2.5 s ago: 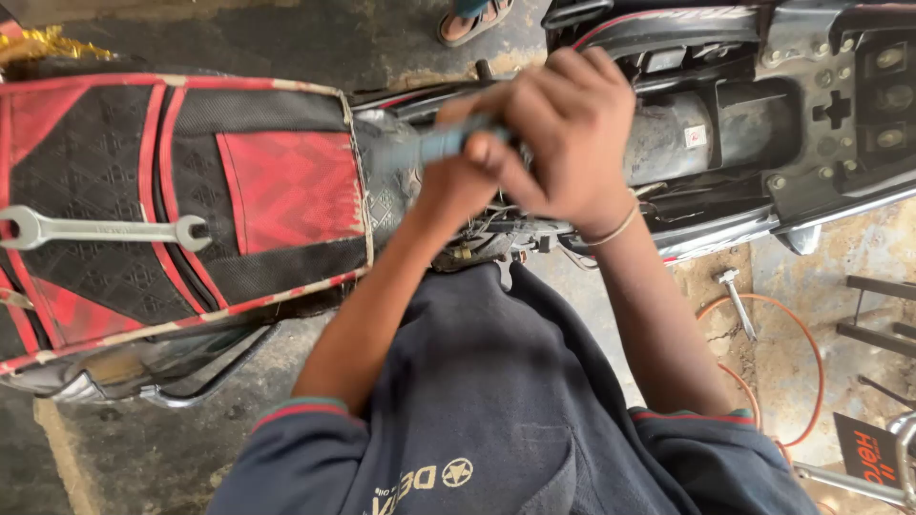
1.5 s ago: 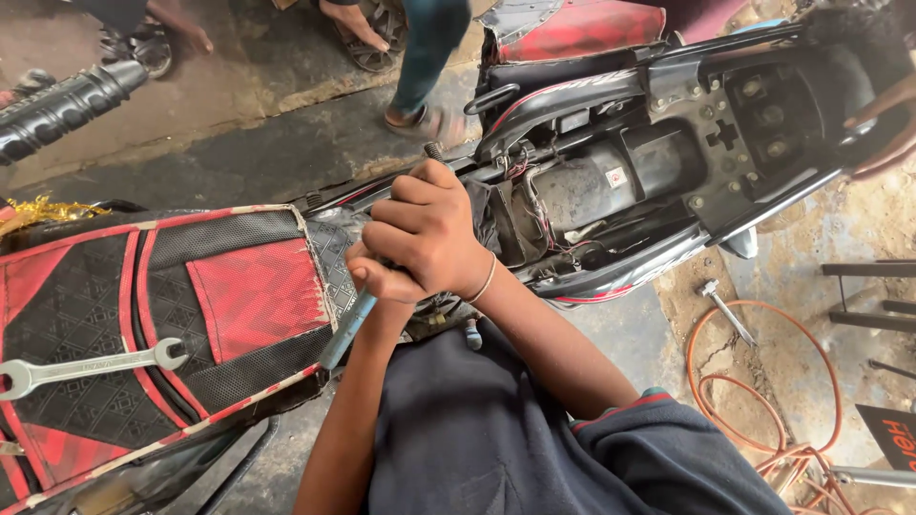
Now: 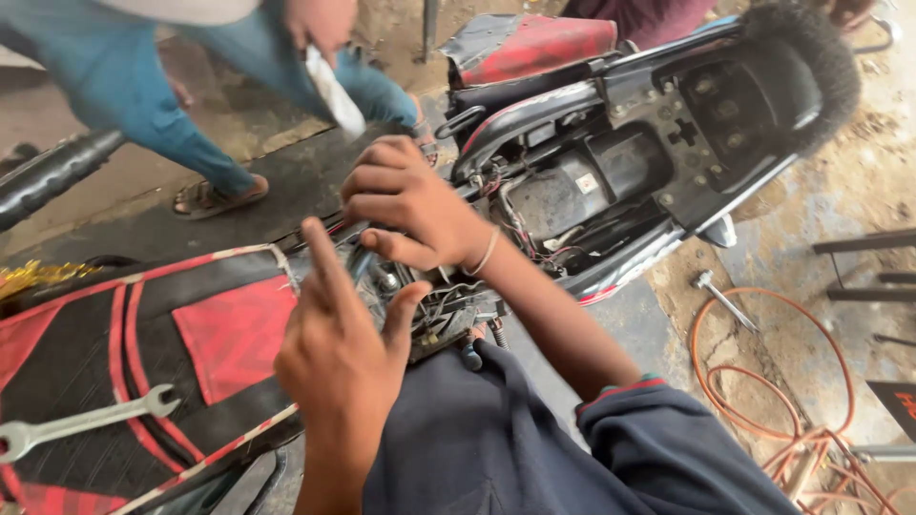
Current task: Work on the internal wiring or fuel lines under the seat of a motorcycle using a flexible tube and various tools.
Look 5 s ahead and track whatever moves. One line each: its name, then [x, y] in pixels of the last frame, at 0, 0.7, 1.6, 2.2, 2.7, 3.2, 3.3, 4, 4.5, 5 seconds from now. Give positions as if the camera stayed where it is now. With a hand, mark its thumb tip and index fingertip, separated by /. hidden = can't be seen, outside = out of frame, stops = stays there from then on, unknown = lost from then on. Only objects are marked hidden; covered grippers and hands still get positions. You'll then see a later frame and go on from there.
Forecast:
blue-grey T-handle socket wrench: [364, 255] [384, 253] [347, 265] [344, 272] [383, 256] [293, 370] [289, 409] [357, 305] [350, 156] [319, 236]
left hand: [424, 282]/[307, 223] [401, 258]/[355, 298] [318, 280]/[291, 310] [320, 277]/[292, 295] [362, 256]/[352, 293] [314, 378]/[323, 400] [313, 423]/[315, 417] [415, 314]/[413, 291] [399, 199]/[418, 173] [360, 266]/[363, 259]
right hand: [368, 244]/[359, 221] [401, 269]/[408, 217] [360, 290]/[378, 246] [342, 289]/[382, 245] [374, 214]/[411, 203] [245, 339]/[239, 306] [222, 408]/[230, 374] [356, 348]/[275, 257] [321, 235]/[341, 147] [223, 254]/[262, 219]

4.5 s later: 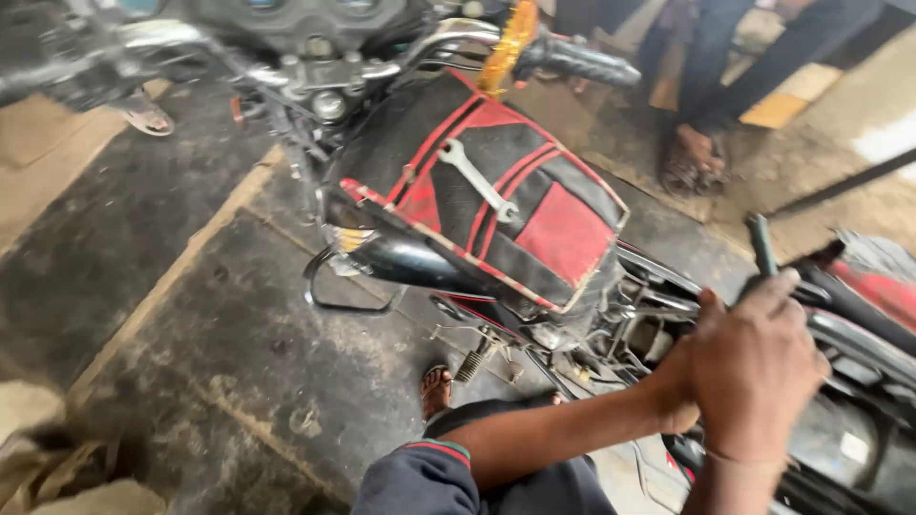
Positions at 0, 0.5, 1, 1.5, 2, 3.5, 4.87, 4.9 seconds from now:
blue-grey T-handle socket wrench: [767, 286] [688, 293] [691, 304] [694, 309] [679, 302] [661, 298] stops
left hand: [737, 332]/[764, 335] [649, 327]/[649, 325] [661, 328]/[668, 313] [705, 323]/[682, 302] [680, 292]/[704, 277] [657, 300]/[671, 292] [690, 312]/[738, 299] [690, 310]/[737, 295]
right hand: [708, 297]/[794, 282] [707, 254]/[710, 258] [770, 304]/[736, 311] [645, 328]/[681, 330] [647, 308]/[666, 318] [637, 309]/[647, 293] [634, 319]/[645, 308] [627, 320]/[651, 309]

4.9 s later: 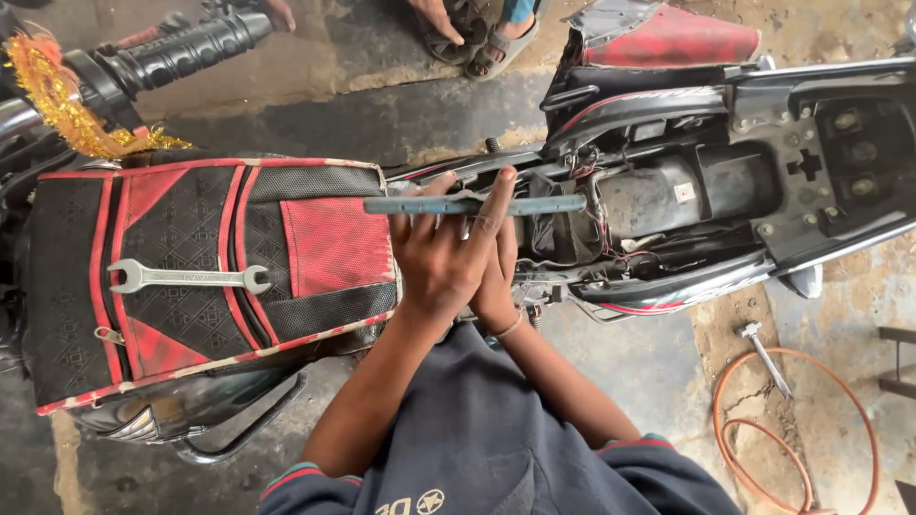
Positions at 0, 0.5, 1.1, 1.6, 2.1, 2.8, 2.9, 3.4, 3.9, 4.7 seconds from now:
blue-grey T-handle socket wrench: [474, 206] [480, 205] [496, 212] [500, 223] [495, 210] [510, 212] [522, 199] [527, 162] [435, 242] [488, 203]
left hand: [494, 206]/[511, 172] [472, 256]/[477, 237] [502, 235]/[517, 202] [505, 234]/[506, 218] [502, 227]/[491, 194] [503, 225]/[500, 115] [491, 198]/[484, 135] [563, 257]/[587, 200] [559, 209]/[563, 143] [552, 161]/[573, 98]
right hand: [472, 228]/[482, 198] [485, 188]/[464, 221] [506, 189]/[476, 195] [475, 236]/[493, 213] [471, 223]/[470, 207] [475, 240]/[461, 225] [484, 225]/[475, 221] [499, 153]/[488, 146] [430, 252]/[418, 228] [470, 232]/[452, 214]

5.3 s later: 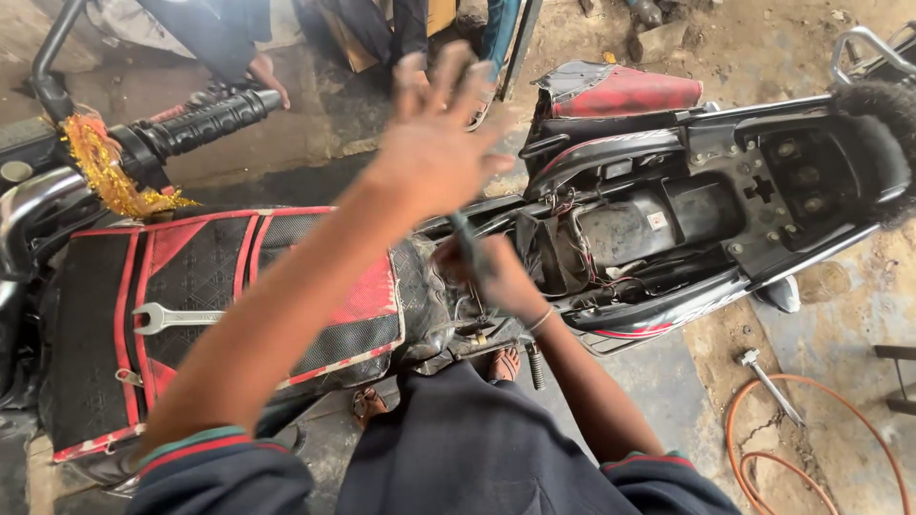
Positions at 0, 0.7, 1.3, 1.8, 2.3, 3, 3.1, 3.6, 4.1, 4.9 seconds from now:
blue-grey T-handle socket wrench: [461, 229] [492, 200] [476, 211] [414, 253] [429, 231] [453, 227] [552, 155] [449, 225] [430, 290] [526, 220]
left hand: [524, 164]/[540, 110] [512, 231]/[524, 156] [481, 188]/[481, 136] [486, 194]/[463, 179] [443, 139]/[437, 162] [502, 361]/[474, 332] [502, 374]/[467, 335] [613, 276]/[576, 185] [424, 165]/[462, 98] [467, 259]/[443, 177]
right hand: [449, 279]/[433, 265] [465, 222]/[472, 199] [455, 251]/[442, 241] [408, 270]/[392, 263] [399, 265]/[401, 263] [451, 209]/[444, 193] [506, 174]/[501, 181] [478, 240]/[479, 252] [411, 290]/[432, 304] [479, 213]/[478, 233]

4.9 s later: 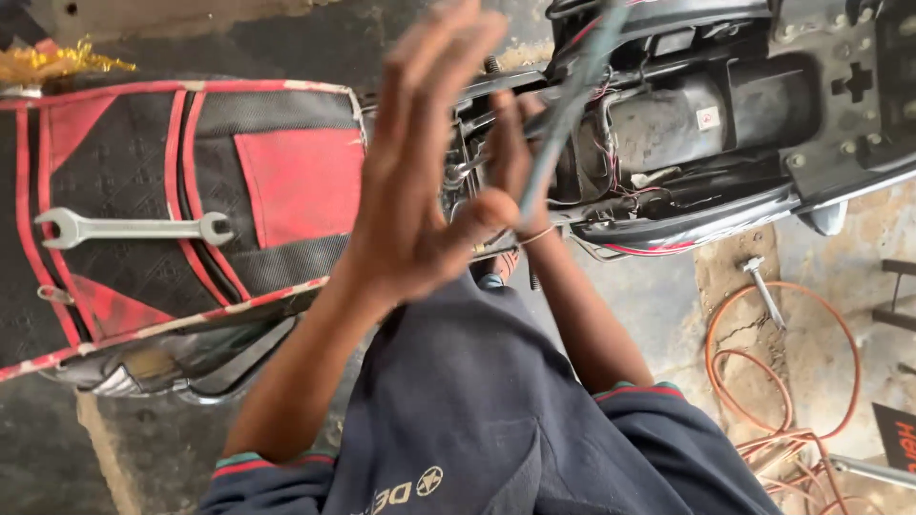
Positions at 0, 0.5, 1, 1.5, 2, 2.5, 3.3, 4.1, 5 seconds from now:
blue-grey T-handle socket wrench: [570, 107] [459, 141] [455, 185] [460, 122] [460, 129] [389, 177] [454, 174] [467, 102] [424, 122]
right hand: [507, 91]/[501, 120] [440, 152]/[451, 144] [414, 175]/[407, 164] [419, 138]/[428, 145] [428, 139]/[442, 156] [396, 157]/[405, 156] [419, 153]/[431, 158] [454, 149]/[460, 123] [440, 151]/[435, 129]

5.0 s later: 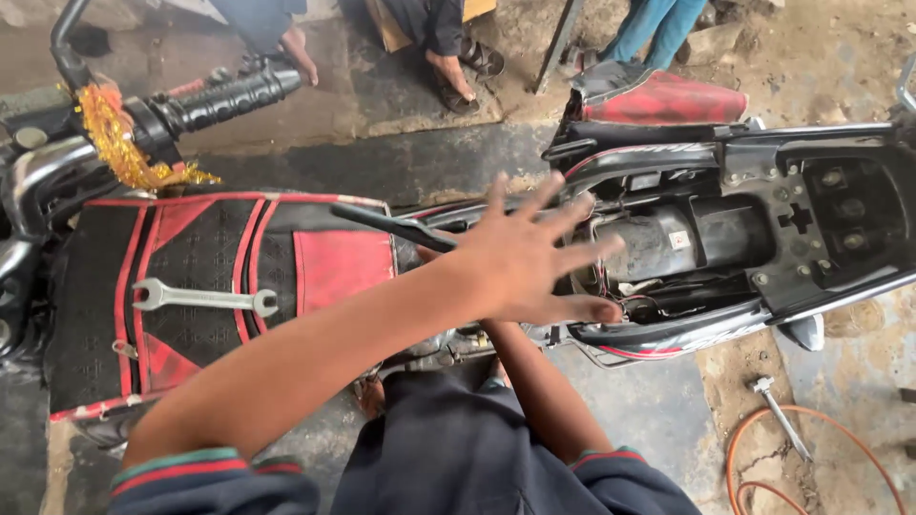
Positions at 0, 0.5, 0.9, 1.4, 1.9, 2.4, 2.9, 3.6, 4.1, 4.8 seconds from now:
blue-grey T-handle socket wrench: [429, 237] [451, 216] [485, 255] [417, 301] [430, 239] [512, 226] [531, 260] [556, 247] [581, 274] [533, 237]
left hand: [607, 336]/[613, 252] [454, 233]/[422, 143] [648, 201]/[659, 134] [610, 365]/[595, 260] [485, 368]/[477, 295] [509, 193]/[487, 147] [569, 163]/[552, 179] [596, 207]/[547, 198] [617, 222]/[562, 211] [552, 175]/[488, 168]
right hand: [441, 261]/[438, 244] [440, 240]/[444, 253] [456, 255]/[454, 254] [415, 268]/[429, 278] [444, 249]/[442, 246] [470, 241]/[468, 257] [465, 262]/[470, 279] [487, 259]/[496, 247] [692, 252]/[647, 195] outside/[890, 249]

